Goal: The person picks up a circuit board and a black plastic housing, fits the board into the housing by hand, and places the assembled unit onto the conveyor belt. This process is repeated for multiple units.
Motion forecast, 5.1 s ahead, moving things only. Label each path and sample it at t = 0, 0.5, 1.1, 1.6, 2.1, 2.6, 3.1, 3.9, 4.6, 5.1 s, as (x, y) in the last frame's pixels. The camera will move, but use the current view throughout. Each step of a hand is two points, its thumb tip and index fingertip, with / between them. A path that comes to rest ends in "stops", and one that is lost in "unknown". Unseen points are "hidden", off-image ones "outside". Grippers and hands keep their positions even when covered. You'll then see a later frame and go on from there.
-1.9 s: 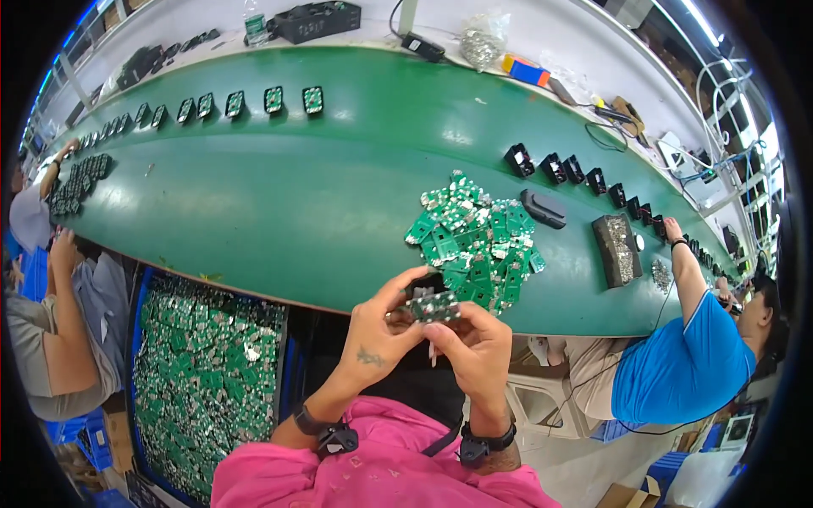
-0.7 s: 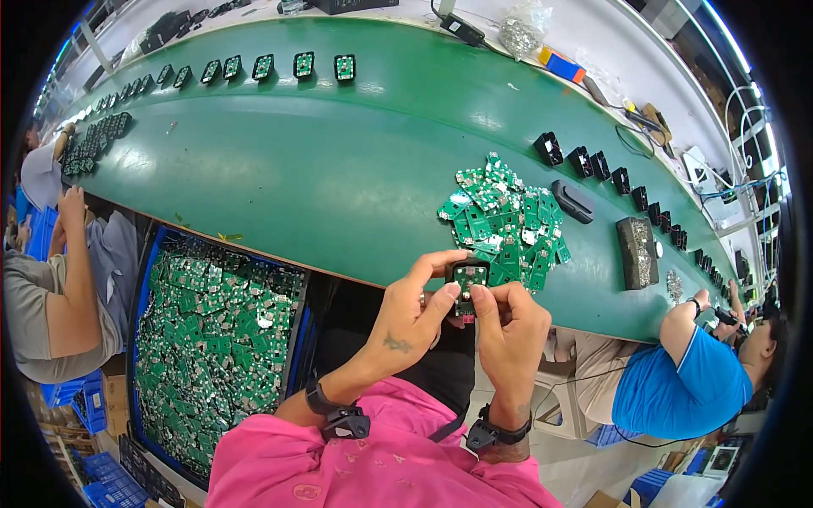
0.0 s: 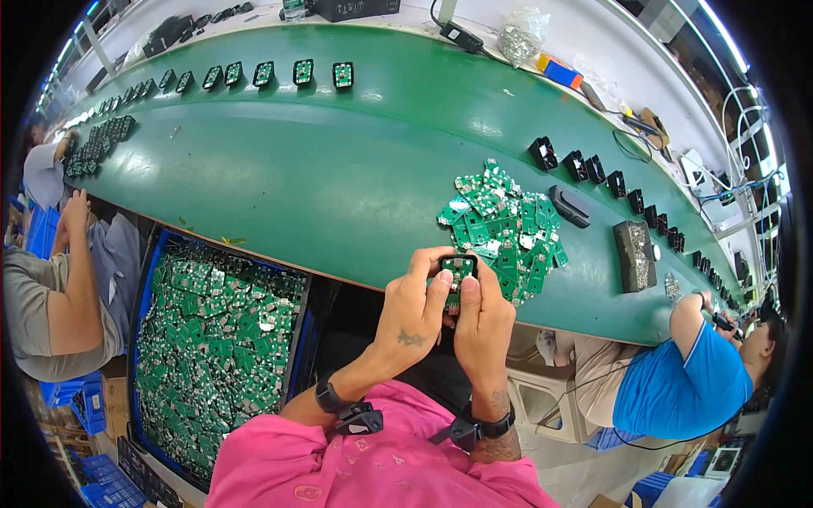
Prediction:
black plastic housing: (457, 279) (471, 312) (419, 227) (398, 127) (374, 85) (367, 79) stops
green circuit board: (457, 278) (471, 310) (418, 219) (399, 125) (374, 84) (367, 78) stops
black plastic housing: (542, 154) (542, 154) (542, 154) (542, 154) (542, 154) (542, 154) (532, 142) (557, 199) (542, 223) (497, 238)
green circuit board: hidden hidden hidden hidden hidden hidden hidden (534, 235) (509, 249) (482, 248)
left hand: (447, 272)/(446, 249) (461, 302)/(468, 276) (409, 217)/(425, 227) (387, 118)/(388, 121) (374, 75)/(369, 60) (524, 171)/(512, 124) (513, 160)/(513, 130) (517, 237)/(530, 194) (510, 264)/(524, 221) (481, 263)/(496, 230)
right hand: (467, 279)/(470, 257) (481, 305)/(488, 269) (457, 250)/(448, 228) (391, 275)/(398, 269) (386, 276)/(394, 273) (509, 243)/(514, 246) (534, 228)/(539, 233) (564, 236)/(558, 239) (540, 245)/(540, 251) (493, 267)/(494, 244)

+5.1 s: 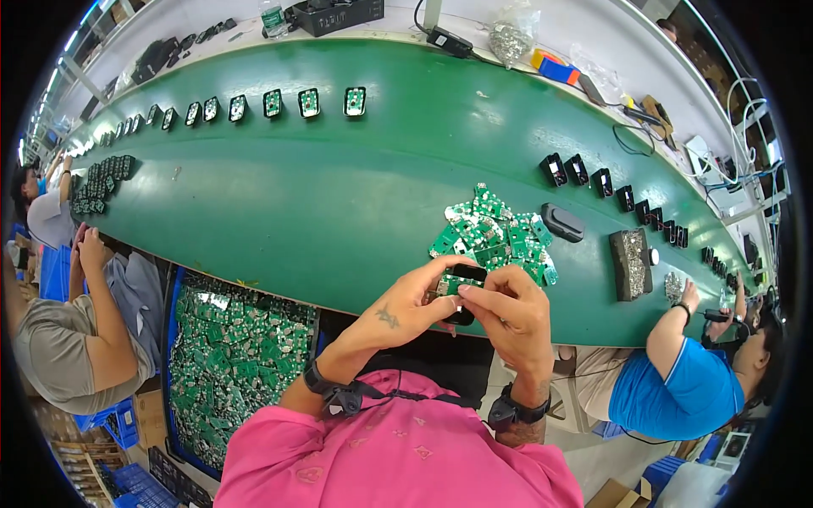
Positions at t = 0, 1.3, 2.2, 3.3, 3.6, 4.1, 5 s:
black plastic housing: (465, 290) (474, 273) (473, 272) (464, 296) (463, 298) (478, 305) (488, 298)
green circuit board: (459, 287) (470, 287) (479, 288) (453, 306) (463, 331) (480, 323) (487, 301)
left hand: (458, 301)/(474, 266) (461, 302)/(471, 249) (459, 305)/(478, 256) (453, 328)/(460, 275) (451, 314)/(459, 267) (458, 318)/(482, 272) (471, 299)/(478, 275)
right hand: (469, 304)/(467, 287) (479, 298)/(486, 298) (482, 300)/(487, 303) (458, 311)/(462, 312) (463, 322)/(468, 329) (487, 316)/(496, 322) (491, 294)/(500, 292)

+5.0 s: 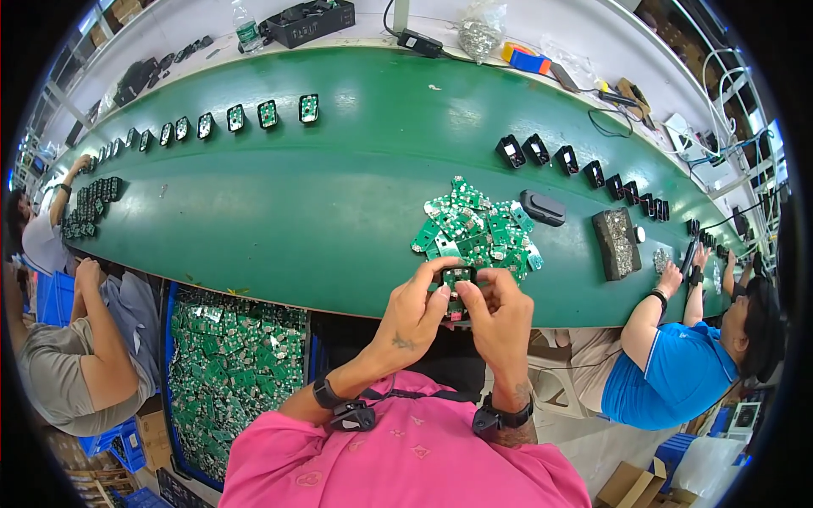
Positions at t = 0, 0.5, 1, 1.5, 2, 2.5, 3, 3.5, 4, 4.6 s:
black plastic housing: (457, 287) (430, 254) (347, 107) (336, 104) stops
green circuit board: (457, 290) (430, 253) (349, 106) (336, 103) stops
black plastic housing: (511, 151) (511, 151) (511, 151) (510, 151) (405, 263) (404, 287) (439, 299) (440, 301) (442, 299) (437, 286)
green circuit board: hidden hidden hidden hidden hidden (520, 285) (443, 308) (444, 311) (446, 310) (442, 303)
left hand: (444, 290)/(451, 265) (430, 258)/(436, 237) (339, 114)/(336, 111) (397, 158)/(399, 148) (386, 255)/(400, 241) (387, 277)/(407, 268) (437, 290)/(453, 284) (439, 287)/(459, 286) (432, 280)/(456, 284) (434, 316)/(445, 267)
right hand: (465, 283)/(475, 281) (448, 256)/(453, 234) (514, 257)/(522, 251) (508, 168)/(526, 169) (505, 276)/(517, 266) (519, 296)/(527, 300) (467, 319)/(472, 313) (464, 323)/(467, 318) (466, 323)/(469, 318) (460, 321)/(459, 308)

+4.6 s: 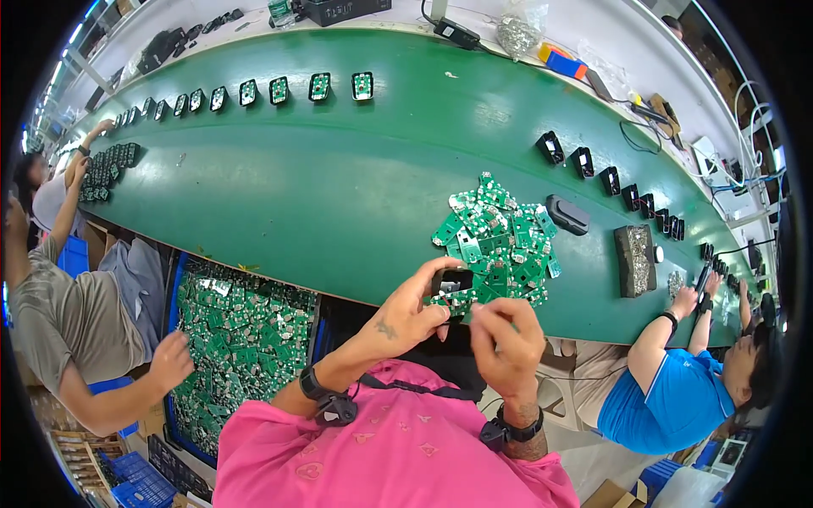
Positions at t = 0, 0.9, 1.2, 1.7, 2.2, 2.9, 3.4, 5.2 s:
black plastic housing: (453, 287) (462, 281) (467, 281) (475, 279) (482, 280) (461, 266) (462, 270) (471, 267)
green circuit board: (455, 302) (461, 299) (466, 301) (474, 299) (481, 298) (465, 284) (478, 296) (471, 266)
left hand: (445, 314)/(462, 264) (450, 312)/(451, 244) (448, 314)/(450, 229) (455, 316)/(454, 232) (455, 319)/(465, 233) (456, 300)/(461, 233) (448, 261)/(461, 242) (457, 263)/(467, 239)
right hand: (471, 322)/(471, 310) (468, 312)/(474, 309) (474, 315)/(477, 313) (480, 315)/(483, 313) (484, 317)/(485, 316) (489, 294)/(494, 296) (489, 291)/(484, 306) (480, 260)/(485, 232)

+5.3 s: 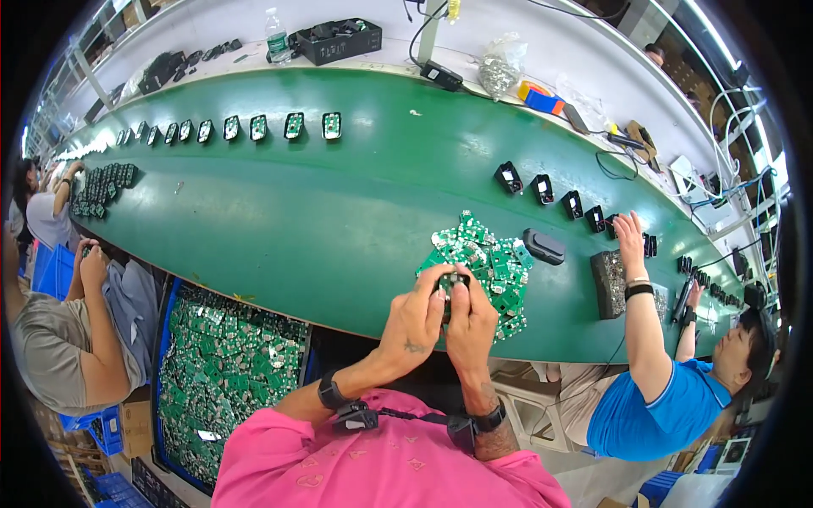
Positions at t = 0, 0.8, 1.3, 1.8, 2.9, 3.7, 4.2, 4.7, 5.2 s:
black plastic housing: (452, 291) (383, 140) (384, 135) (379, 130) stops
green circuit board: (452, 290) (384, 138) (384, 133) (379, 129) stops
black plastic housing: (509, 178) (509, 178) (509, 178) (463, 206) (427, 310) (443, 309) (445, 313) stops
left hand: (440, 289)/(447, 268) (381, 131)/(376, 112) (387, 140)/(379, 116) (438, 231)/(419, 203) (416, 301)/(434, 295) (422, 296)/(446, 297) (422, 295)/(446, 302) stops
right hand: (460, 287)/(464, 262) (538, 338)/(538, 331) (509, 210)/(528, 193) (465, 232)/(478, 220) (491, 340)/(488, 342) (486, 336)/(487, 335) (486, 346)/(488, 342) (476, 344)/(481, 340) (486, 339)/(487, 338)

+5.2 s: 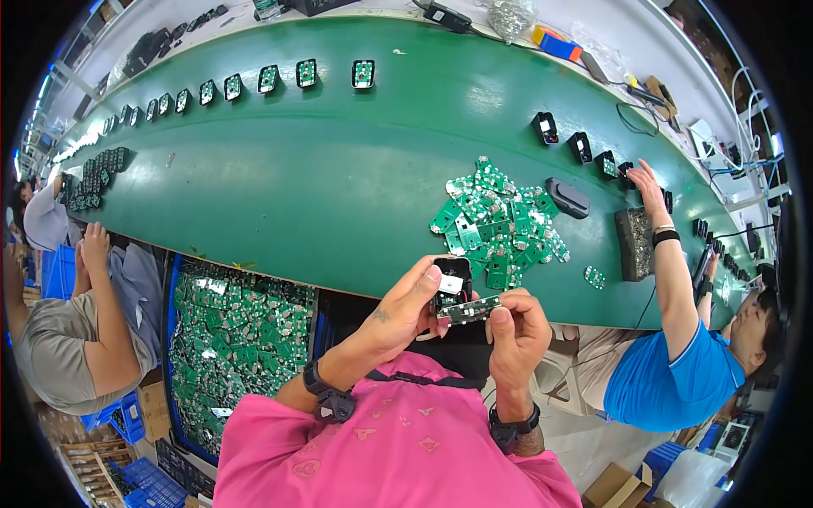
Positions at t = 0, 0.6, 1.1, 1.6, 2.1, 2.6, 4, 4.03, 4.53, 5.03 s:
black plastic housing: (451, 286) (458, 279) (454, 279) (452, 269) (462, 269) (472, 278) (469, 288) (467, 286) (454, 265) (461, 258)
green circuit board: (470, 309) (463, 293) (455, 290) (464, 285) (469, 286) (475, 291) (474, 301) (471, 301) (469, 279) (480, 268)
left hand: (431, 261)/(459, 265) (457, 311)/(465, 255) (450, 302)/(457, 258) (448, 302)/(441, 232) (452, 305)/(446, 228) (455, 307)/(469, 232) (454, 313)/(463, 247) (454, 311)/(461, 245) (453, 275)/(462, 234) (453, 249)/(466, 233)
right hand: (497, 309)/(498, 306) (489, 289)/(487, 294) (460, 310)/(459, 302) (475, 302)/(478, 300) (484, 296)/(487, 297) (484, 306)/(490, 306) (475, 307)/(479, 310) (473, 305)/(478, 307) (481, 282)/(483, 288) (501, 263)/(492, 280)

